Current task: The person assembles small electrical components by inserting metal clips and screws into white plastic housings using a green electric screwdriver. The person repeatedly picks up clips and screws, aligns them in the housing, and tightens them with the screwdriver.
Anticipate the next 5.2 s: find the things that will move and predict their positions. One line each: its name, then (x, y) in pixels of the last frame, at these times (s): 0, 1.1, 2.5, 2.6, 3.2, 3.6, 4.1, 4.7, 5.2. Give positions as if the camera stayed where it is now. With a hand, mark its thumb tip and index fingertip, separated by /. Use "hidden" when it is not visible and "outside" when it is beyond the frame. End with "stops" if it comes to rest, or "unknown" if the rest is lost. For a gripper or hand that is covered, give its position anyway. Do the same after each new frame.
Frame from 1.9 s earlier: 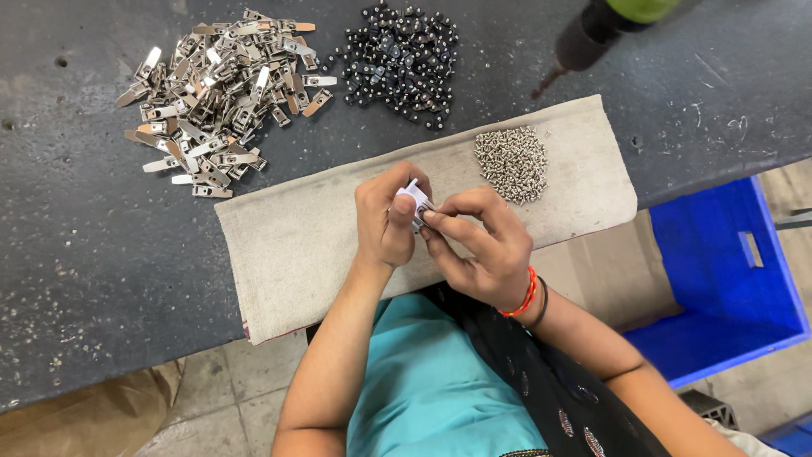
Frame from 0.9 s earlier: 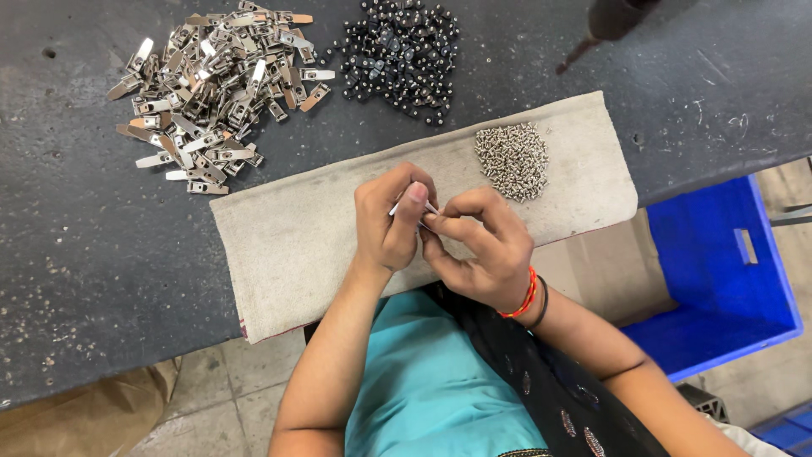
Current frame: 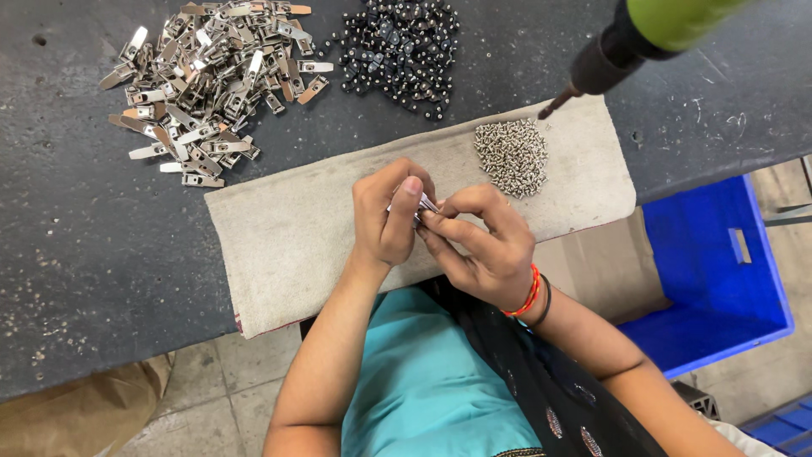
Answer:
white plastic housing: (419, 207) (456, 177) (432, 202) (432, 199) (439, 193) (440, 194) (449, 186) (453, 169) (449, 171)
metal clip: (428, 208) (461, 175) (437, 200) (437, 196) (442, 193) (445, 191) hidden hidden hidden
left hand: (413, 179)/(426, 193) (448, 144)/(451, 159) (421, 160)/(432, 181) (424, 158)/(433, 178) (431, 152)/(438, 171) (429, 152)/(438, 172) (444, 143)/(447, 163) (446, 130)/(449, 155) (441, 129)/(449, 153)
right hand: (425, 226)/(428, 216) (547, 138)/(551, 134) (459, 196)/(456, 195) (450, 197)/(454, 189) (448, 194)/(457, 190) (463, 179)/(467, 173) (471, 182)/(455, 172) (480, 172)/(457, 160) (470, 177)/(459, 151)

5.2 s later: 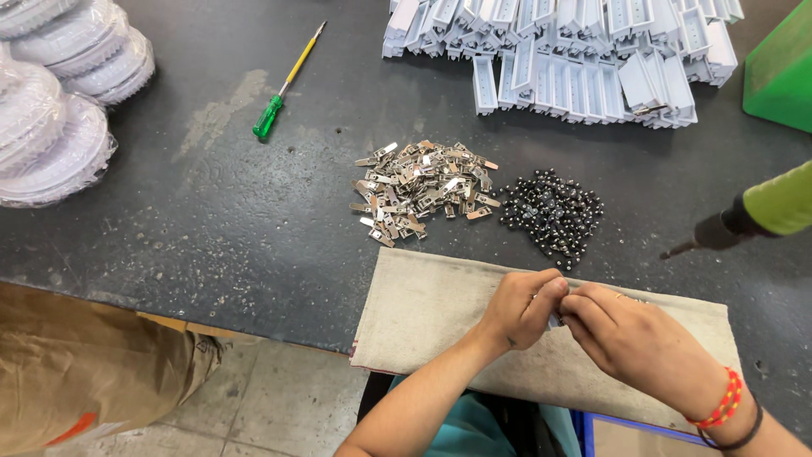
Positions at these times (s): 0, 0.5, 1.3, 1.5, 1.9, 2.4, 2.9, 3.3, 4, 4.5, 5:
green electric screwdriver: (774, 208) (774, 208) (774, 208) (774, 208) (774, 208) (774, 208) (774, 208) (774, 208) (774, 208) (807, 247) outside
left hand: (561, 280)/(559, 302) (559, 282)/(557, 303) (558, 283)/(558, 305) (557, 282)/(556, 306) (560, 285)/(556, 305) (557, 288)/(555, 311) (555, 288)/(553, 313) (552, 287)/(552, 311) (546, 289)/(544, 311) (543, 289)/(542, 312) (550, 291)/(544, 311)
right hand: (572, 329)/(570, 303) (572, 333)/(568, 311) (563, 321)/(565, 303) (562, 321)/(563, 303) (570, 328)/(563, 309) (571, 336)/(561, 320) (569, 334)/(560, 319) (573, 333)/(559, 316) (665, 339)/(667, 326) outside outside

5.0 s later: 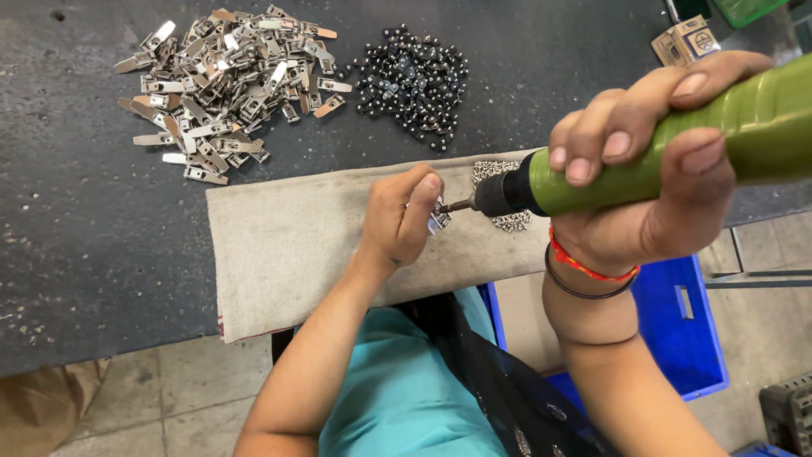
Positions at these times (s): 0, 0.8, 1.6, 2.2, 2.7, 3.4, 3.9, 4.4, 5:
green electric screwdriver: (660, 150) (656, 154) (683, 67) (638, 15) stops
white plastic housing: (435, 218) (449, 219) (430, 205) (442, 222) (389, 193) outside outside outside outside
metal clip: (440, 216) (459, 225) (446, 205) (455, 230) hidden hidden hidden hidden hidden
left hand: (431, 178)/(432, 199) (450, 185)/(442, 207) (404, 186)/(432, 195) (420, 196)/(439, 209) (388, 199)/(382, 169) outside (271, 174)/(224, 144) (152, 144)/(97, 124) outside
right hand: (711, 139)/(676, 112) (620, 140)/(670, 108) (622, 140)/(676, 87) (452, 248)/(468, 220) (535, 201)/(555, 187) (540, 186)/(551, 181) (543, 177)/(550, 176) (536, 171)/(541, 171) (540, 189)/(545, 189)

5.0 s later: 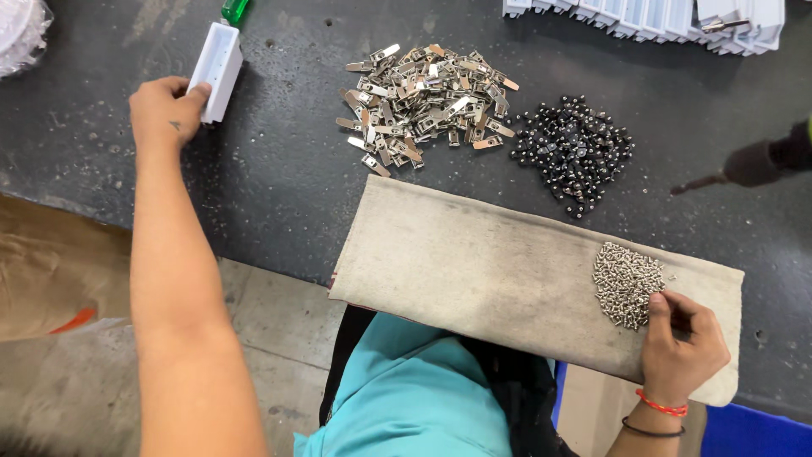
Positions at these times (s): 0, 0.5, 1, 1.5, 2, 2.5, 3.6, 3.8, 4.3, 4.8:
green electric screwdriver: (784, 155) (784, 155) (784, 155) (784, 155) (784, 155) (784, 155) (784, 155) (784, 155) (784, 155) outside
white plastic housing: (721, 13) (721, 13) (706, 6) outside (534, 22) (337, 51) (249, 95) stops
white plastic housing: hidden hidden outside outside outside outside outside outside (501, 122) (545, 240)
left hand: (203, 82)/(189, 80) (185, 62)/(172, 70) (537, 68)/(539, 19) (682, 47)/outside outside (308, 110)/(298, 89) (464, 45)/(470, 13) (497, 25)/(496, 1) (473, 45)/(479, 77) (570, 268)/(557, 208)
right hand: (659, 299)/(665, 302) (654, 300)/(661, 302) (628, 299)/(640, 299) (611, 298)/(619, 298) (608, 302)/(614, 303) (622, 302)/(631, 301) (634, 303)/(641, 306) (629, 307)/(637, 309) (715, 289)/(719, 289) outside

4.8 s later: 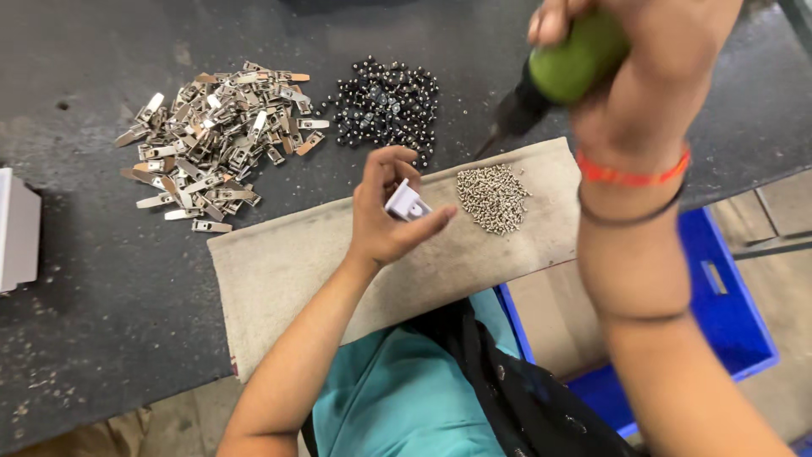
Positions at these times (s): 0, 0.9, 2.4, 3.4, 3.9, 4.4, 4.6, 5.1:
green electric screwdriver: (581, 57) (620, 95) (639, 71) stops
white plastic housing: (407, 203) (432, 219) (410, 216) (417, 216) (426, 221) (426, 236) stops
metal clip: (310, 143) (310, 143) (323, 127) (428, 232) (429, 236) (428, 239) stops
left hand: (449, 209)/(411, 164) (480, 247)/(445, 222) (414, 219)/(431, 219) (423, 227)/(439, 212) (421, 220)/(440, 217) (425, 218)/(433, 228) (423, 217)/(429, 229) (422, 224)/(424, 235)
right hand: outside (515, 141)/(547, 104) (339, 138)/(333, 120) (428, 253)/(440, 232) (429, 260)/(447, 236) (424, 262)/(439, 238) (425, 270)/(439, 241) (530, 182)/(533, 172)

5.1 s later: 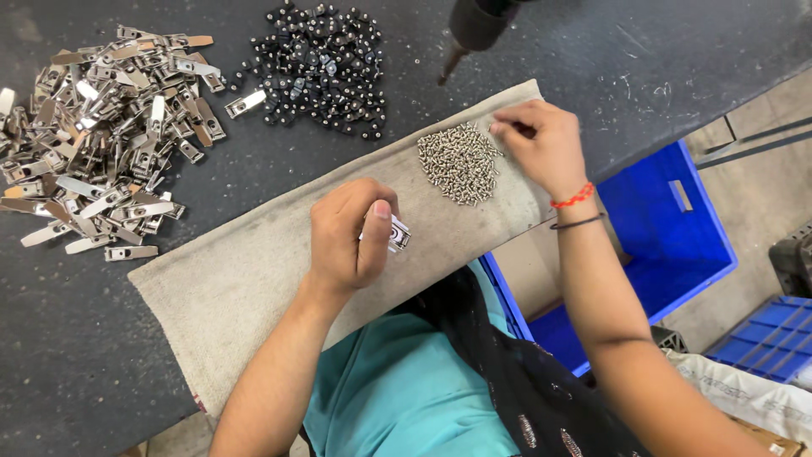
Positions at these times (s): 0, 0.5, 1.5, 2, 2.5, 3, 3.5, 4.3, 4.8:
green electric screwdriver: (482, 18) (482, 18) (482, 18) (482, 18) outside (591, 149) (584, 151) (585, 167) (578, 141)
white plastic housing: (393, 232) (402, 227) (407, 216) (410, 210) (402, 207) (409, 206) (410, 203) (420, 202) (418, 206)
metal clip: (400, 235) (409, 227) (412, 216) (414, 210) (408, 208) (413, 207) (416, 203) (426, 204) (425, 209)
left hand: (385, 203)/(390, 212) (392, 196)/(397, 203) (402, 179)/(407, 189) (397, 175)/(404, 184) (388, 172)/(399, 182) (394, 168)/(402, 180) (395, 164)/(405, 175) (408, 167)/(412, 177) (409, 163)/(411, 179)
right hand: (499, 127)/(501, 116) (481, 151)/(487, 141) (420, 215)/(415, 206) (443, 219)/(416, 208) outside (565, 129)/(584, 100) (553, 134)/(573, 99) (533, 149)/(564, 113) (489, 151)/(531, 106)

